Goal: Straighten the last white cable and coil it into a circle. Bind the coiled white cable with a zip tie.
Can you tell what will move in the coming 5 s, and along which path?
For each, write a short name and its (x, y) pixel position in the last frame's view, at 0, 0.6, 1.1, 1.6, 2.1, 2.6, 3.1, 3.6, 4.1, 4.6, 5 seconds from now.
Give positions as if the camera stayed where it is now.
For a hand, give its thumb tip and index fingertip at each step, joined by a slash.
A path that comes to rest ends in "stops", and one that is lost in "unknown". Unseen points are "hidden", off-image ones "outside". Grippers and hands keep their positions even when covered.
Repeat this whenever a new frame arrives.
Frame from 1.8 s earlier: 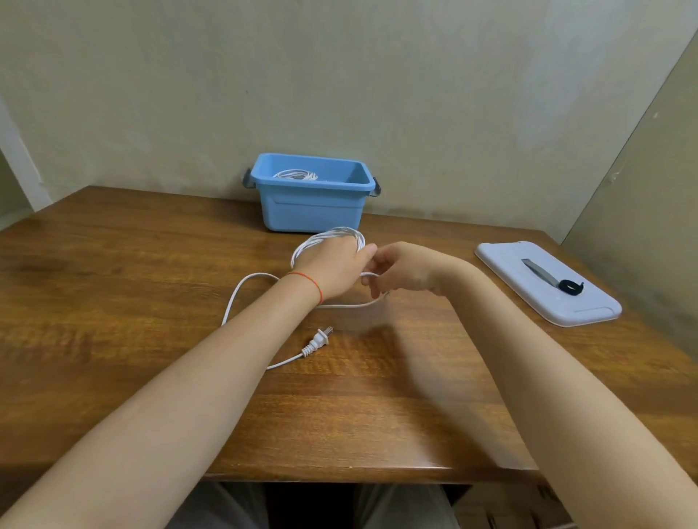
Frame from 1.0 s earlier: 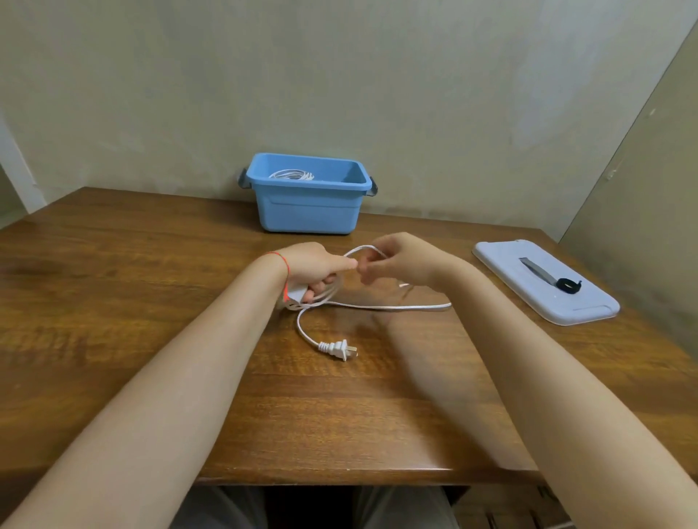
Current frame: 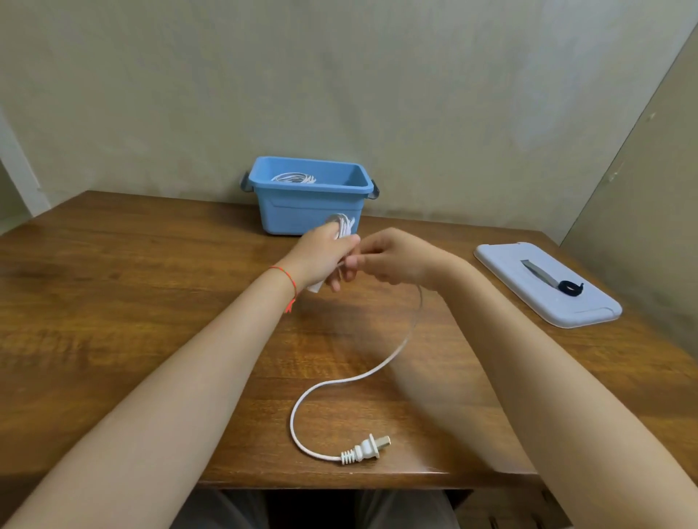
white power cable with plug: (340, 231) (330, 240) (337, 246) (354, 283) (367, 295) (422, 291) (431, 289) stops
black cable tie strap: (570, 288) (570, 288) (570, 288) (570, 288) (570, 288) (570, 288) (541, 280) (508, 271) (476, 263) (442, 268) (441, 269)
left hand: (355, 235)/(351, 248) (310, 193)/(319, 217) (362, 255)/(354, 272) (350, 251)/(339, 267) (353, 278)/(351, 267) (410, 271)/(417, 261) (423, 269)/(428, 261) (425, 268)/(430, 259) (429, 266)/(429, 270) (433, 263)/(436, 268) (434, 258)/(438, 266)
right hand: (345, 262)/(352, 277) (379, 279)/(369, 290) (362, 292)/(359, 301) (368, 237)/(360, 261) (371, 269)/(382, 292) (522, 269)/(528, 266) (566, 285)/(564, 275) (497, 255)/(483, 254) (469, 261)/(462, 253) (447, 275)/(443, 271) (449, 270)/(447, 271)

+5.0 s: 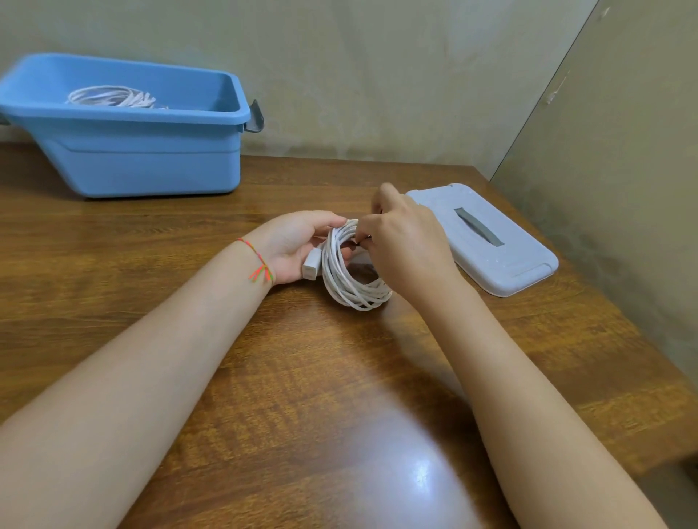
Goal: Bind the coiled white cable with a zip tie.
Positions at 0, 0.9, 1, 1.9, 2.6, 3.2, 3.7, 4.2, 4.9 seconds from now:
white power cable with plug: (351, 270) (345, 281) (345, 281) (295, 300) (192, 353) (189, 361) (195, 362) (195, 359) (204, 359)
black cable tie strap: (358, 241) (362, 244) (363, 243) (305, 253) (176, 305) (175, 310) (178, 286) (177, 276) (186, 306)
left hand: (348, 224)/(355, 233) (361, 232)/(352, 238) (365, 231)/(353, 243) (297, 244)/(300, 243) (182, 297)/(181, 281) (190, 300)/(193, 285) (195, 295)/(195, 287) (198, 290)/(186, 287) (202, 310)/(186, 288)
right hand: (370, 238)/(367, 240) (344, 246)/(360, 231) (342, 244)/(362, 233) (298, 251)/(297, 236) (182, 307)/(196, 280) (192, 301)/(173, 292) (200, 271)/(202, 271) (200, 262)/(196, 259) (196, 287)/(208, 273)

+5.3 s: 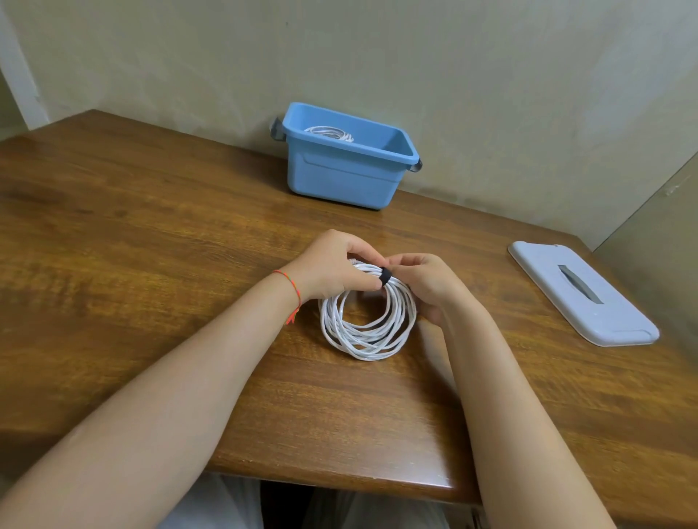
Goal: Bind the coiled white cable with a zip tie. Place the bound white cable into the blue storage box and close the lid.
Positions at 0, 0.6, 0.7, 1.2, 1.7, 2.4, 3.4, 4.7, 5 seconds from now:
white power cable with plug: (368, 312) (367, 305) (370, 303) (359, 304) (362, 306) (347, 298) (356, 148) (372, 155) (375, 157)
black cable tie strap: (385, 276) (383, 266) (384, 267) (370, 261) (375, 256) (365, 253) hidden hidden hidden
left hand: (381, 282)/(387, 264) (377, 271)/(381, 256) (381, 268)/(384, 260) (365, 261)/(368, 261) (376, 267)/(374, 259) (359, 239)/(357, 235) (357, 150)/(335, 150) (392, 158)/(388, 166) (380, 194)/(383, 156)
right hand: (380, 275)/(374, 274) (380, 246)/(366, 282) (381, 244)/(368, 284) (374, 268)/(373, 265) (383, 251)/(389, 246) (355, 256)/(369, 269) (388, 136)/(390, 139) (395, 157)/(401, 171) (382, 140)/(393, 169)

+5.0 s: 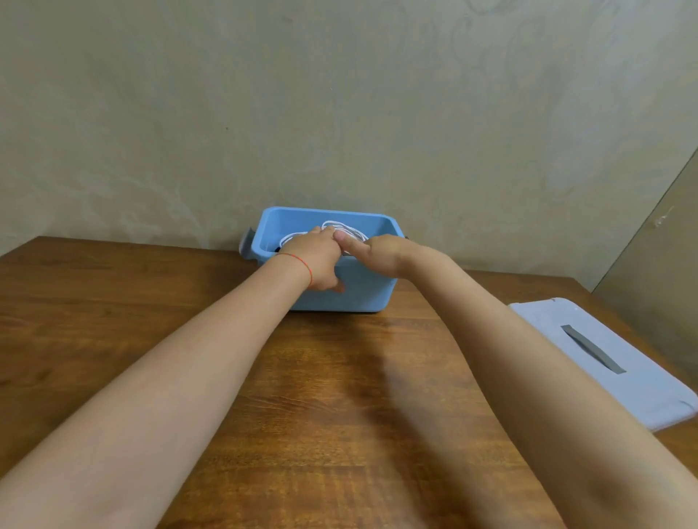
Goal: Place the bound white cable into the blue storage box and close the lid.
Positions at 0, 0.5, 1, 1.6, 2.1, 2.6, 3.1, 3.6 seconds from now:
white power cable with plug: (345, 230) (377, 239) (377, 239) (377, 239) hidden hidden hidden hidden
white box lid with gray handle: (595, 354) (595, 354) (589, 353) (558, 296) (385, 236) stops
left hand: (349, 287)/(347, 241) (451, 290)/(441, 236) (501, 322)/(498, 315) (491, 291)/(488, 278) (320, 228)/(312, 228) (334, 238)/(318, 244) (315, 241)/(315, 249) (316, 236)/(320, 247)
right hand: (339, 234)/(359, 253) (499, 255)/(494, 261) (538, 344)/(535, 330) (513, 302)/(555, 281) (383, 266)/(382, 226) (415, 233)/(418, 225) (444, 243)/(448, 251) (455, 248)/(449, 253)

